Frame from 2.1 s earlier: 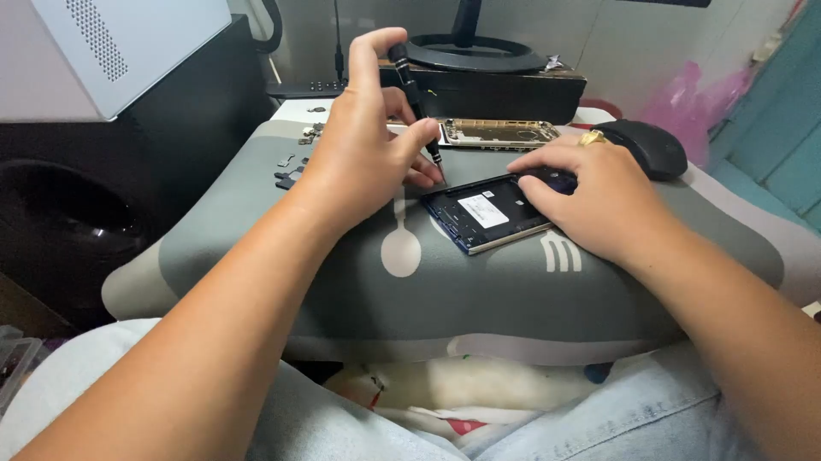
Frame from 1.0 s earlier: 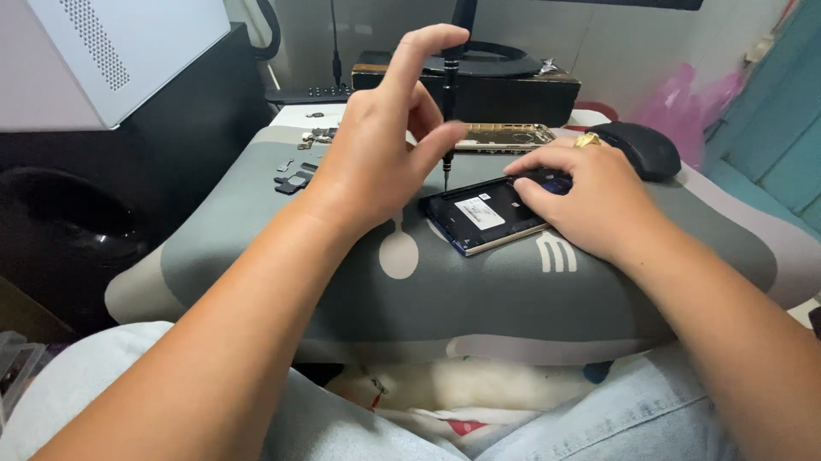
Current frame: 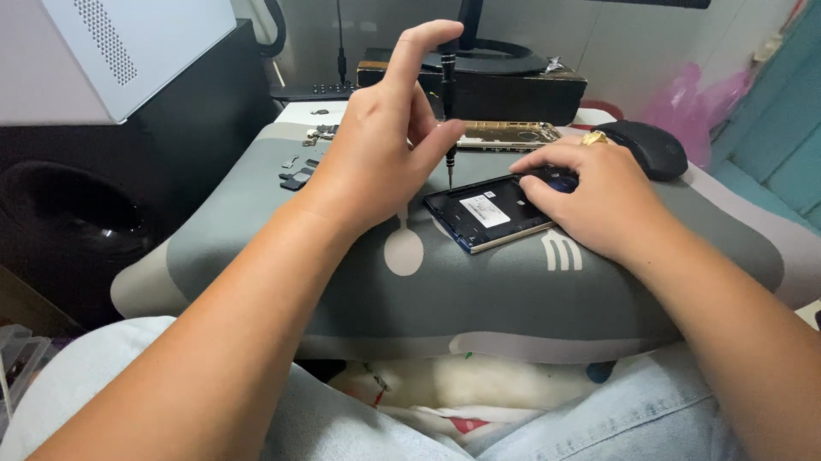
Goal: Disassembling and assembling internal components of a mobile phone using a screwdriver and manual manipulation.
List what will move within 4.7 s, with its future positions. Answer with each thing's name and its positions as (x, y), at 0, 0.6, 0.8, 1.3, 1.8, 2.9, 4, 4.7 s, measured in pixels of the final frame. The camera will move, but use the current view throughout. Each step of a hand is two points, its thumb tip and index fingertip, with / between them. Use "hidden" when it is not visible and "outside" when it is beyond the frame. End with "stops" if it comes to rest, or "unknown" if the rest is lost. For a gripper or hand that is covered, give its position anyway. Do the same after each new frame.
black precision screwdriver: (449, 108) (449, 105) (449, 106) (393, 87) (353, 68) (420, 102) (438, 102) (415, 92)
left hand: (457, 130)/(459, 33) (453, 141)/(458, 29) (459, 140)/(457, 30) (408, 113)/(404, 86) (382, 82)/(361, 70) (432, 124)/(416, 34) (437, 130)/(447, 25) (429, 121)/(406, 18)
right hand: (528, 178)/(511, 174) (527, 179)/(511, 174) (527, 180)/(511, 173) (529, 178)/(512, 174) (538, 176)/(525, 173) (547, 176)/(524, 171) stops

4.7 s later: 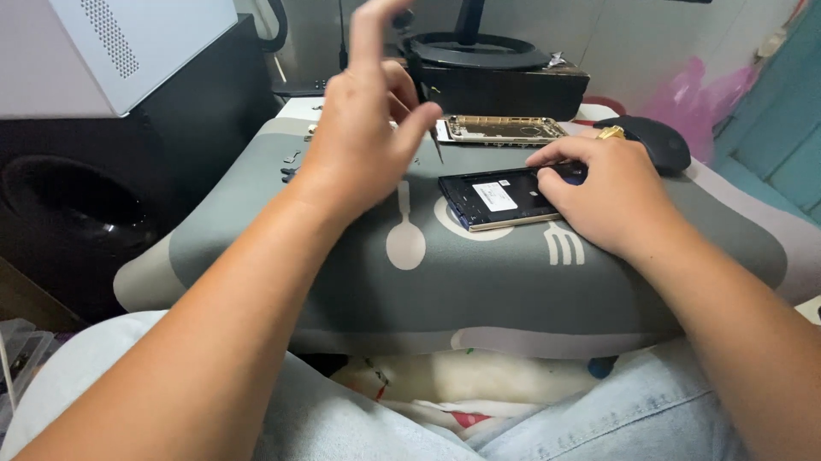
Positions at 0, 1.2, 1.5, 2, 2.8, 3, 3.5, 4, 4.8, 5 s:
black precision screwdriver: (418, 85) (437, 102) (447, 103) (474, 102) (468, 100) (465, 99) (469, 99) (463, 99) (369, 82) (375, 77)
left hand: (432, 115)/(409, 10) (451, 128)/(433, 27) (457, 133)/(447, 33) (461, 117)/(494, 21) (467, 119)/(481, 25) (464, 122)/(480, 26) (473, 126)/(484, 23) (478, 139)/(477, 22) (387, 91)/(371, 80) (388, 86)/(377, 54)

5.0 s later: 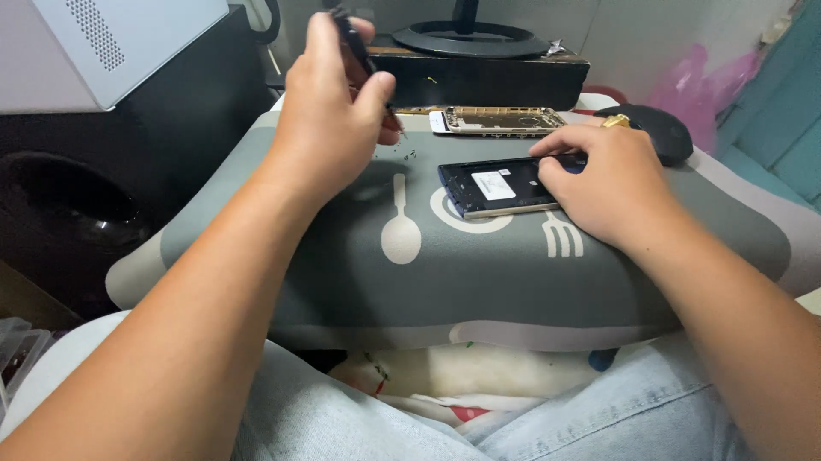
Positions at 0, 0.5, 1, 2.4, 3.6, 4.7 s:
black precision screwdriver: (367, 68) (424, 93) (453, 91) (450, 88) (370, 64) (460, 90)
left hand: (380, 76)/(369, 44) (439, 119)/(414, 23) (438, 130)/(465, 16) (450, 123)/(457, 6) (387, 84)/(371, 51) (467, 112)/(476, 9)

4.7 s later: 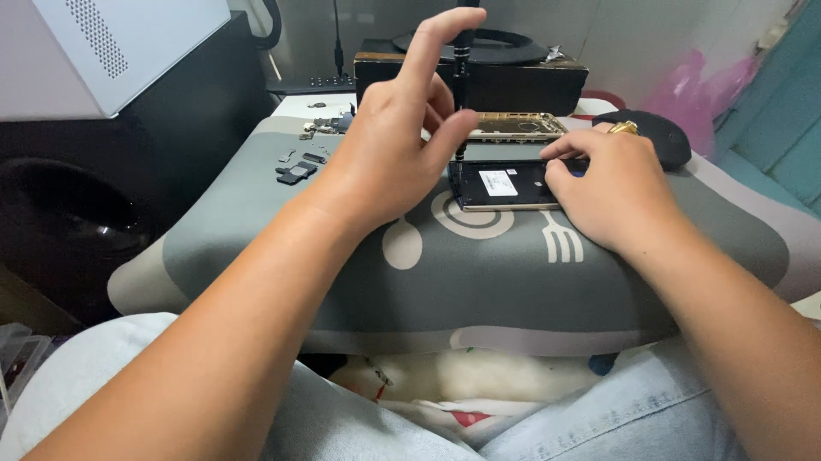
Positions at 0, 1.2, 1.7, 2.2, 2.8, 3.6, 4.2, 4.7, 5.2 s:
black precision screwdriver: (460, 97) (455, 95) (407, 68) (357, 86) (446, 105) (473, 103) (478, 101) (481, 99) (463, 96)
left hand: (467, 119)/(476, 18) (462, 114)/(467, 13) (428, 104)/(402, 8) (376, 93)/(354, 81) (463, 130)/(442, 28) (477, 128)/(487, 21) (468, 124)/(492, 15) (473, 111)/(497, 15) (474, 133)/(471, 11)

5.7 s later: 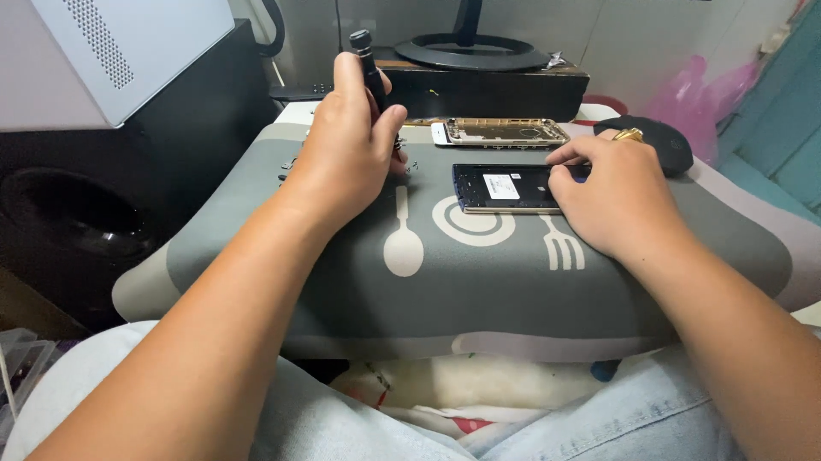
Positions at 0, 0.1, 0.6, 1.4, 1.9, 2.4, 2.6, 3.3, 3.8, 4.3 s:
black precision screwdriver: (377, 97) (376, 94) (436, 104) (469, 117) (473, 111) (471, 109) (470, 107) (455, 99) (372, 97) (323, 72)
left hand: (395, 107)/(380, 100) (393, 104)/(376, 94) (454, 126)/(427, 18) (478, 155)/(493, 43) (461, 122)/(495, 33) (461, 111)/(490, 33) (458, 112)/(487, 28) (465, 127)/(462, 16) (388, 96)/(366, 96) (342, 58)/(322, 68)

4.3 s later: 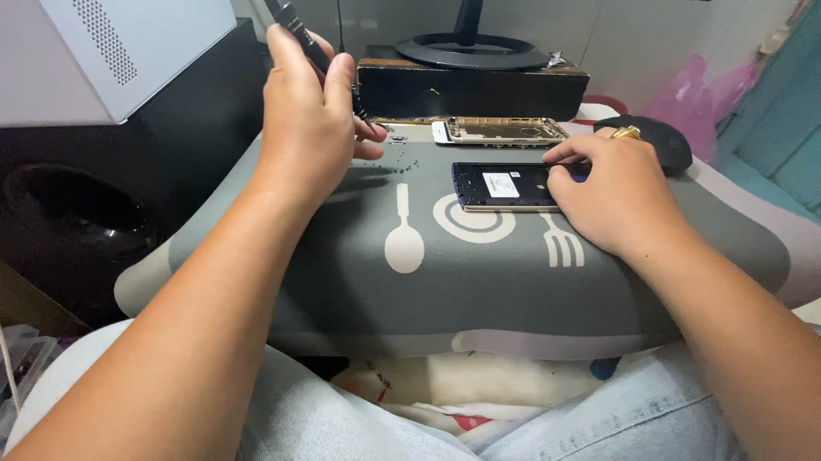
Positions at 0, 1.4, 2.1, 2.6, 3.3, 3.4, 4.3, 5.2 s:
black precision screwdriver: (326, 69) hidden (292, 135) (287, 150) stops
opened smartphone with white label: (523, 186) (515, 194) (518, 194) (521, 190) (573, 157) (577, 158) (561, 159) (560, 182)
black plastic phone midframe cover: (529, 186) (520, 193) (524, 193) (526, 189) (578, 151) (581, 152) (560, 144) (437, 67)
left hand: (344, 56)/(325, 66) (287, 68)/(255, 82) (289, 139)/(281, 124) (494, 234)/(481, 208) (521, 224)/(537, 196) (544, 229)/(545, 203) (608, 182)/(537, 185) (351, 50)/(390, 75)
right hand: (560, 169)/(542, 163) (551, 173)/(529, 167) (549, 172)/(533, 160) (556, 167)/(559, 149) (638, 90)/(592, 98) (647, 84)/(577, 105) (585, 69)/(507, 102) (579, 105)/(533, 90)

